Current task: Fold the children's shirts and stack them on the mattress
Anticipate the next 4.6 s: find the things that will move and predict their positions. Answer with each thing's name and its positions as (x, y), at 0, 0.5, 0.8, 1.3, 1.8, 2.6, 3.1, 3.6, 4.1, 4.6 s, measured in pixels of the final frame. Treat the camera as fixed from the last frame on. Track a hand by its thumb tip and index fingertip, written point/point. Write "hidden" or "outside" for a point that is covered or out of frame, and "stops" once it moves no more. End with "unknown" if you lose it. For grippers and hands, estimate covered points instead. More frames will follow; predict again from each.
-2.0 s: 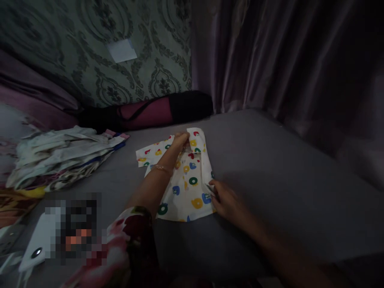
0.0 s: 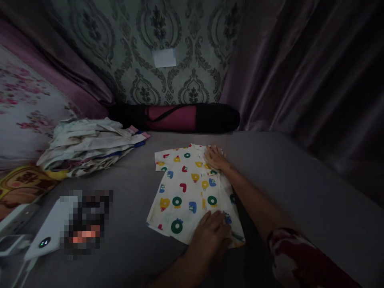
left hand: (229, 242)/(232, 228) (230, 241)/(231, 231) (230, 241)/(232, 231) (228, 240)/(232, 230) (216, 221)/(220, 221) (163, 192)/(160, 190) (158, 197)/(156, 201) (157, 199)/(155, 204) (160, 198)/(157, 205) (167, 200)/(167, 204)
right hand: (204, 154)/(206, 147) (197, 159)/(199, 152) (202, 151)/(207, 145) (206, 156)/(210, 149) (213, 175)/(217, 165) (212, 227)/(213, 204) (201, 153)/(206, 147) (183, 150)/(185, 151) (153, 164)/(157, 158) (178, 152)/(177, 148)

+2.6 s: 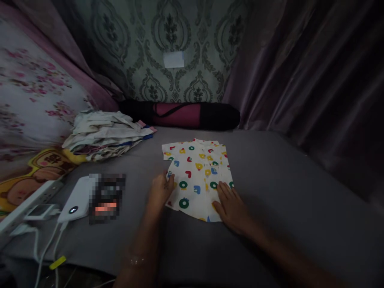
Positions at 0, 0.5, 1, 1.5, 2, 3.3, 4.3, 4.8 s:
white children's shirt with colorful letter print: (199, 176) (199, 178) (200, 178) (200, 175) (202, 177) (210, 179) stops
left hand: (172, 174)/(169, 174) (168, 179)/(166, 183) (167, 180)/(165, 185) (169, 180)/(167, 186) (177, 180)/(177, 184) (196, 192)/(197, 179) (194, 201)/(199, 186) (197, 194)/(200, 187)
right hand: (214, 204)/(215, 188) (205, 145)/(209, 141) (189, 142)/(190, 144) (161, 153)/(165, 148) (185, 143)/(184, 139) (190, 148)/(192, 142) (192, 150)/(194, 144) (207, 145)/(214, 142)

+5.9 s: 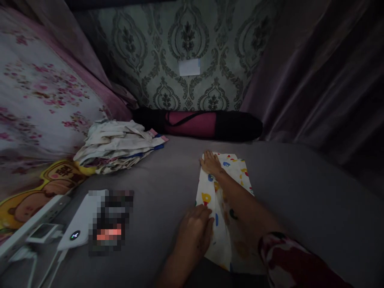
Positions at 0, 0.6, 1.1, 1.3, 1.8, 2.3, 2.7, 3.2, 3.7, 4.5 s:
white children's shirt with colorful letter print: (227, 205) (227, 201) (226, 201) (226, 202) (226, 205) (226, 201) (230, 209) (228, 207) (229, 208) (226, 191)
left hand: (210, 220)/(214, 215) (195, 202)/(195, 195) (190, 198)/(189, 191) (188, 197)/(188, 191) (190, 199)/(191, 192) (227, 232)/(222, 210) (221, 267)/(222, 232) (196, 255)/(207, 246) (193, 240)/(204, 235) (202, 202)/(200, 192)
right hand: (200, 158)/(205, 152) (207, 167)/(209, 160) (197, 181)/(202, 169) (196, 187)/(200, 175) (190, 231)/(193, 206) (235, 233)/(234, 210) (251, 281)/(238, 244) (280, 280)/(255, 258) (276, 261)/(260, 248) (256, 219)/(253, 200)

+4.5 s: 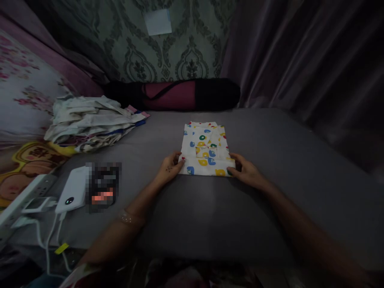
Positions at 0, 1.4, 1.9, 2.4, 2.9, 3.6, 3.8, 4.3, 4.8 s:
left hand: (184, 161)/(183, 155) (182, 165)/(186, 160) (185, 171)/(190, 165) (183, 169)/(186, 163) (176, 163)/(181, 157) (172, 161)/(176, 155) (188, 158)/(190, 149) (200, 160)/(198, 150) (196, 156)/(189, 144)
right hand: (229, 167)/(228, 155) (223, 175)/(212, 163) (214, 178)/(203, 166) (200, 166)/(194, 154) (192, 164)/(189, 152) (188, 157)/(188, 144) (206, 156)/(206, 145) (206, 160)/(204, 148) (218, 153)/(219, 142)

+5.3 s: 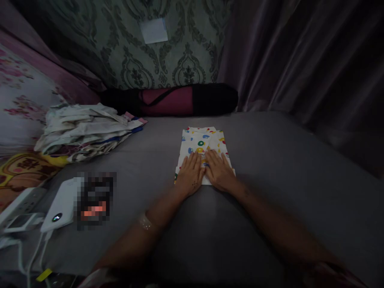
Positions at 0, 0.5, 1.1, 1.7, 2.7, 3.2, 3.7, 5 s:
white children's shirt with colorful letter print: (204, 157) (204, 158) (204, 157) (204, 155) (208, 182) (207, 164) stops
left hand: (203, 168)/(201, 155) (200, 169)/(194, 157) (202, 186)/(203, 176) (195, 182)/(202, 176) (172, 205)/(182, 202) (184, 152)/(185, 152) (183, 151)/(182, 152) (199, 159)/(198, 150)
right hand: (208, 166)/(206, 153) (215, 163)/(216, 152) (212, 186)/(207, 172) (226, 178)/(215, 169) unknown

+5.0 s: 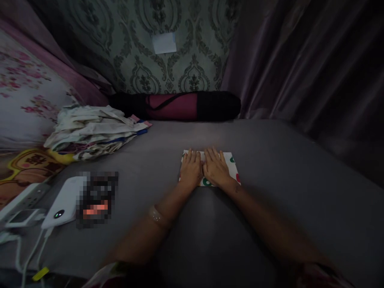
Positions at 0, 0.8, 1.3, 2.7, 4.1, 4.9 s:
left hand: (202, 162)/(200, 154) (201, 164)/(192, 155) (190, 154)/(189, 154) (168, 147)/(176, 148) (200, 163)/(194, 151) (218, 171)/(210, 159)
right hand: (204, 163)/(204, 151) (212, 162)/(215, 153) (219, 158)/(225, 151) (179, 163)/(183, 152) (215, 160)/(220, 151) (231, 153)/(230, 149)

